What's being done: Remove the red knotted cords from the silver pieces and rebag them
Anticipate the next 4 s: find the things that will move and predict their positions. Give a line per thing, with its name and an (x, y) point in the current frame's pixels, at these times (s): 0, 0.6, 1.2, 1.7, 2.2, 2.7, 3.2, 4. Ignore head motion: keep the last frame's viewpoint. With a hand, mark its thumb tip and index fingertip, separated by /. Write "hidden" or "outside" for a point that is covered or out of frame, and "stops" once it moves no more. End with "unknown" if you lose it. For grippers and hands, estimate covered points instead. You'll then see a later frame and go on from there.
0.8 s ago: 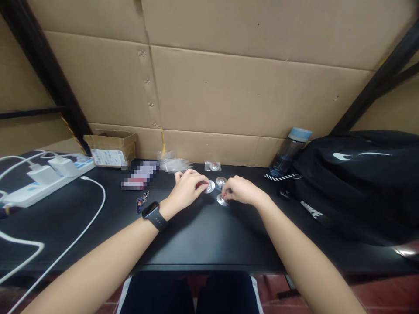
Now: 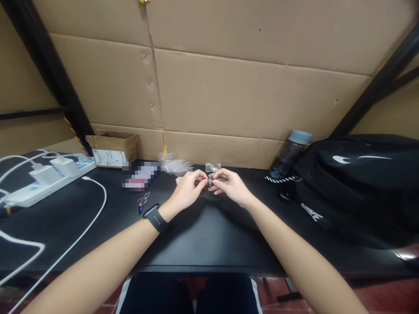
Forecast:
silver disc with red cord: (209, 181) (215, 176) (220, 173) (227, 169) (231, 187) (233, 204) (227, 203) (222, 202)
silver disc with red cord: (211, 181) (218, 176) (223, 174) (231, 170) (234, 188) (235, 204) (228, 203) (223, 202)
small clear plastic bag: hidden hidden hidden (211, 181) (217, 200) (222, 198) (216, 196) (217, 199)
left hand: (207, 180)/(207, 182) (199, 189)/(200, 188) (192, 184)/(190, 179) (202, 185)/(211, 180) (209, 206)/(210, 207) (216, 224)/(228, 212) (213, 227)/(226, 215) (210, 228)/(226, 217)
right hand: (212, 181)/(213, 178) (214, 184)/(214, 172) (219, 178)/(221, 169) (225, 176)/(227, 165) (229, 204)/(226, 192) (236, 222)/(235, 206) (228, 215)/(227, 201) (227, 209)/(222, 193)

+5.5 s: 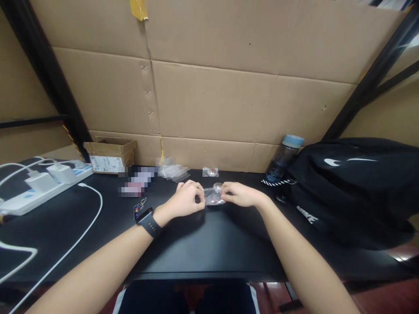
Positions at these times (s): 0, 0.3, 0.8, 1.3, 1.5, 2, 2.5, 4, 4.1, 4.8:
silver disc with red cord: (214, 197) (213, 201) (211, 201) (212, 197) (211, 198) (215, 203) (226, 205) (226, 173) stops
silver disc with red cord: (215, 197) (213, 201) (212, 201) (212, 197) (212, 198) (215, 203) (227, 205) (226, 173) stops
small clear plastic bag: (213, 196) (213, 201) (211, 201) (211, 198) (210, 199) (214, 204) (223, 206) (225, 173) stops
left hand: (203, 203)/(203, 205) (205, 199)/(201, 194) (209, 208)/(210, 195) (203, 196)/(206, 186) (203, 196)/(205, 186) (204, 199)/(205, 196) (195, 189)/(196, 187) (191, 187)/(186, 191) (190, 189)/(187, 192) (195, 184)/(193, 186)
right hand: (221, 198)/(224, 203) (223, 200)/(226, 199) (218, 207)/(214, 201) (221, 200)/(214, 191) (218, 200)/(214, 190) (225, 203)/(220, 194) (234, 212)/(224, 207) (221, 191)/(217, 182) (220, 191)/(216, 183) (218, 188)/(218, 180)

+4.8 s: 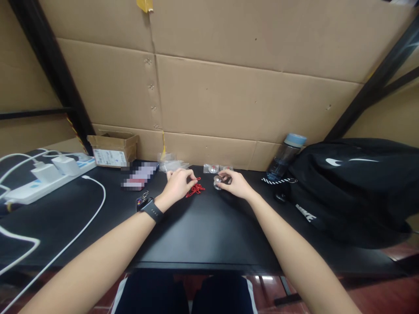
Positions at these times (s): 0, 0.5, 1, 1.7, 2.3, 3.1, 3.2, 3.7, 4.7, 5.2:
round silver disc: (218, 181) (211, 176) (206, 177) (207, 176) (206, 177) (211, 202) stops
round silver disc: hidden hidden (220, 186) (220, 186) (220, 186) (220, 186) (220, 186) (219, 184) (208, 178) (205, 179)
short red knotted cord: (198, 179) (203, 176) (204, 177) (207, 176) (208, 177) (212, 199) stops
left hand: (196, 180)/(194, 182) (202, 177)/(202, 178) (203, 178)/(205, 178) (205, 179)/(205, 179) (204, 175)/(207, 173) (188, 181)/(191, 179) (190, 183)/(193, 181) (192, 181)/(192, 183) (203, 177)/(202, 179) (203, 179)/(204, 178)
right hand: (219, 185)/(219, 176) (212, 185)/(213, 171) (207, 187)/(210, 171) (207, 187)/(212, 177) (209, 180)/(208, 184) (213, 198)/(215, 200) (214, 193)/(215, 192) (220, 188)/(217, 183) (211, 186)/(209, 173) (207, 187)/(206, 174)

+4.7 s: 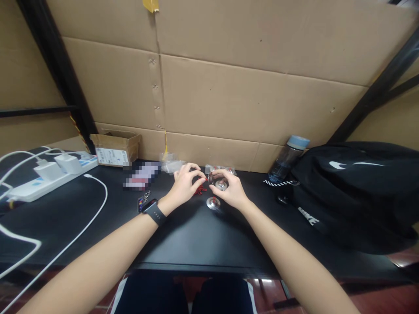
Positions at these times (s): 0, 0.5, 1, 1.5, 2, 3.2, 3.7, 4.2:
round silver disc: (211, 179) (208, 180) (209, 179) (209, 176) (209, 177) (209, 180) (211, 180) (204, 186)
left hand: (205, 178)/(205, 180) (205, 180)/(207, 179) (205, 178)/(206, 179) (205, 178)/(207, 177) (205, 178)/(207, 177) (205, 180)/(206, 180) (210, 187)/(212, 175) (209, 192)/(210, 181)
right hand: (214, 187)/(212, 175) (210, 188)/(209, 175) (209, 187)/(213, 173) (210, 186)/(213, 174) (210, 186)/(214, 176) (212, 181)/(211, 182) stops

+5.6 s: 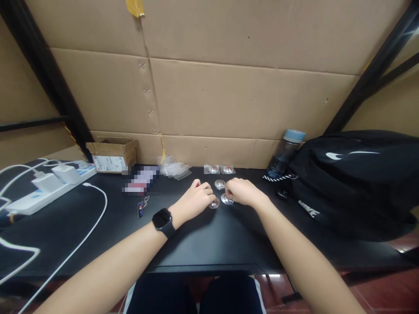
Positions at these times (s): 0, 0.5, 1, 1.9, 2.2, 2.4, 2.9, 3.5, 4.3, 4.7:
round silver disc: (227, 199) (215, 182) (210, 180) (218, 181) (220, 181) (221, 180) (222, 180) (228, 173) (232, 196) (230, 200)
round silver disc: (214, 203) (210, 183) (209, 181) (216, 181) (218, 181) (219, 180) (220, 180) (226, 173) (230, 196) (229, 201)
short red knotted cord: (228, 196) (217, 183) (218, 183) (220, 183) (222, 182) (223, 182) (224, 181) (230, 174) (235, 196) (234, 202)
short red knotted cord: (213, 201) (208, 183) (206, 181) (212, 183) (214, 183) hidden hidden hidden hidden hidden
small clear plastic bag: hidden hidden hidden hidden hidden (184, 173) (188, 175) (209, 175) (217, 190) (220, 192)
left hand: (215, 201)/(214, 203) (207, 181)/(207, 184) (205, 179)/(206, 180) (199, 184)/(193, 183) (195, 183)/(189, 182) (196, 184)/(189, 183) (196, 185)/(190, 185) (209, 192)/(212, 190) (218, 219)/(225, 211) (216, 217)/(224, 210)
right hand: (233, 195)/(230, 197) (218, 183)/(219, 186) (211, 180)/(214, 181) (215, 188)/(213, 176) (216, 187)/(215, 176) (217, 187)/(215, 176) (217, 186)/(215, 175) (222, 180)/(221, 170) (234, 207)/(228, 196) (233, 214)/(224, 194)

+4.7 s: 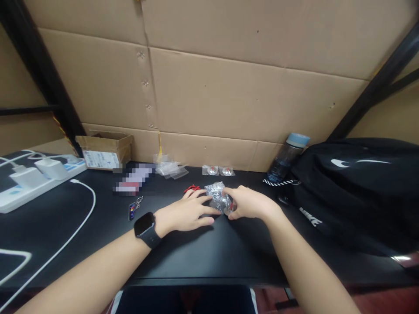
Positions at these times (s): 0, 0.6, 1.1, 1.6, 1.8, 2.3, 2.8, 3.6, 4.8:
round silver disc: (228, 205) (222, 205) (219, 201) (216, 200) (217, 202) (217, 203) (214, 201) stops
round silver disc: (227, 205) (221, 205) (218, 201) (216, 200) (217, 202) (217, 203) (213, 201) stops
short red knotted cord: (232, 207) (224, 204) (221, 200) (218, 201) (216, 202) (217, 203) (215, 202) hidden (217, 200)
small clear plastic bag: (218, 196) (217, 201) (215, 203) (216, 209) (219, 211) (219, 210) (214, 201) stops
left hand: (213, 223)/(222, 215) (212, 226)/(221, 219) (209, 227)/(220, 222) (206, 230)/(218, 230) (205, 237)/(216, 231) (211, 211)/(211, 205) (204, 204)/(203, 207) (207, 204)/(208, 200) (204, 201)/(205, 190)
right hand: (232, 220)/(222, 198) (227, 217)/(216, 196) (224, 210)/(216, 190) (219, 201)/(214, 194) (219, 212)/(213, 195) (227, 210)/(222, 204) (224, 206)/(223, 207) (214, 212)/(213, 201) (221, 205)/(214, 191)

